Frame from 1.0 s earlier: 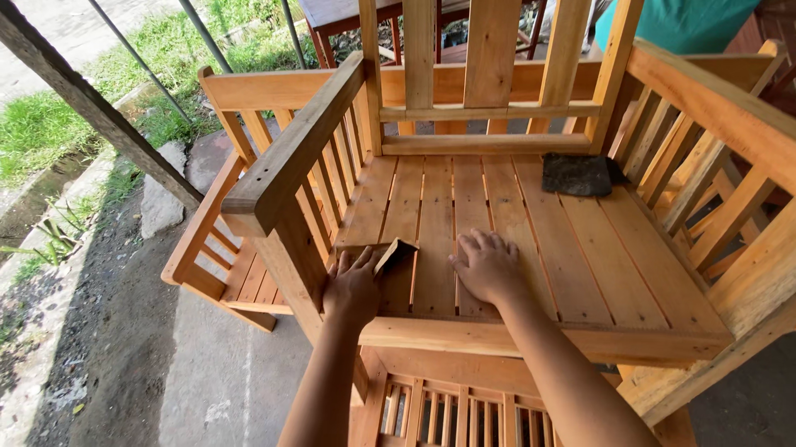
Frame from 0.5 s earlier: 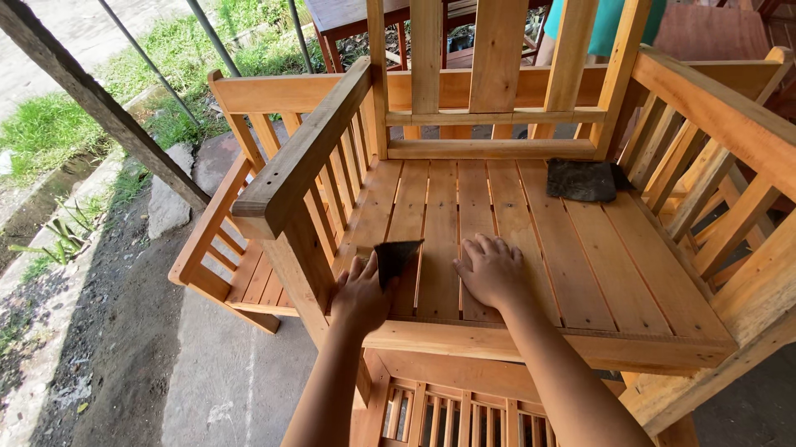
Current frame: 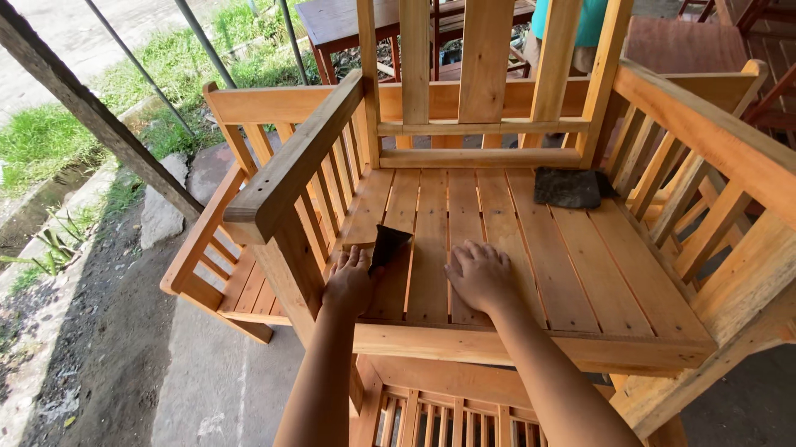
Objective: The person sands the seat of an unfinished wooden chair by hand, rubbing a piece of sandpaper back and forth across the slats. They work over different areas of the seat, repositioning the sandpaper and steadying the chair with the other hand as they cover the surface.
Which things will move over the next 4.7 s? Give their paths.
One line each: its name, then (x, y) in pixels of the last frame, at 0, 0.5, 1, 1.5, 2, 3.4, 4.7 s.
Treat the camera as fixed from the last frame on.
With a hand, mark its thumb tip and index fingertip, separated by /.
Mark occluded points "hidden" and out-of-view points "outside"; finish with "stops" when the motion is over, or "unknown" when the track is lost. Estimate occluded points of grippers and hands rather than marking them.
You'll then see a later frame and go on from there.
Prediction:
bent sheet of sandpaper: (378, 250) (383, 272) (373, 295) (384, 257) (384, 263) (384, 269) (391, 228)
left hand: (378, 272)/(363, 248) (373, 295)/(372, 272) (367, 322)/(368, 298) (371, 285)/(378, 261) (370, 288)/(373, 264) (368, 306)/(375, 273) (382, 253)/(384, 227)

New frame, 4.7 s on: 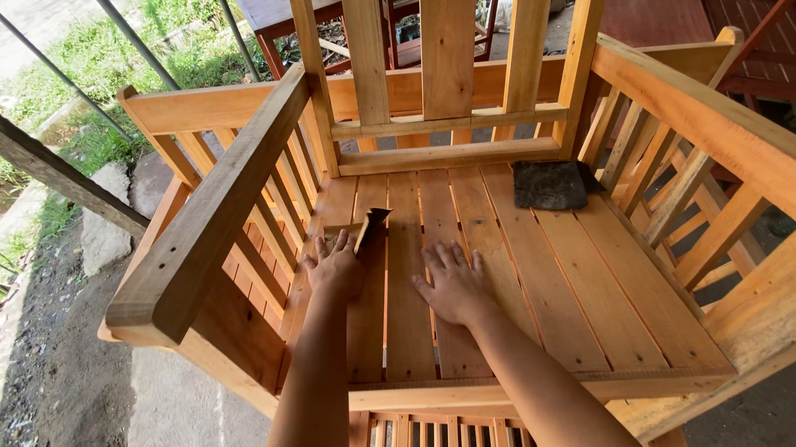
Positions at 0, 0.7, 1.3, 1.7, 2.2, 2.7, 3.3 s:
bent sheet of sandpaper: (358, 235) (358, 234) (353, 272) (354, 250) (355, 258) (355, 295) (370, 253)
left hand: (351, 263)/(350, 233) (350, 264)/(350, 234) (340, 309)/(341, 268) (343, 282)/(349, 250) (345, 287)/(346, 254) (335, 341)/(341, 296) (363, 286)/(365, 249)

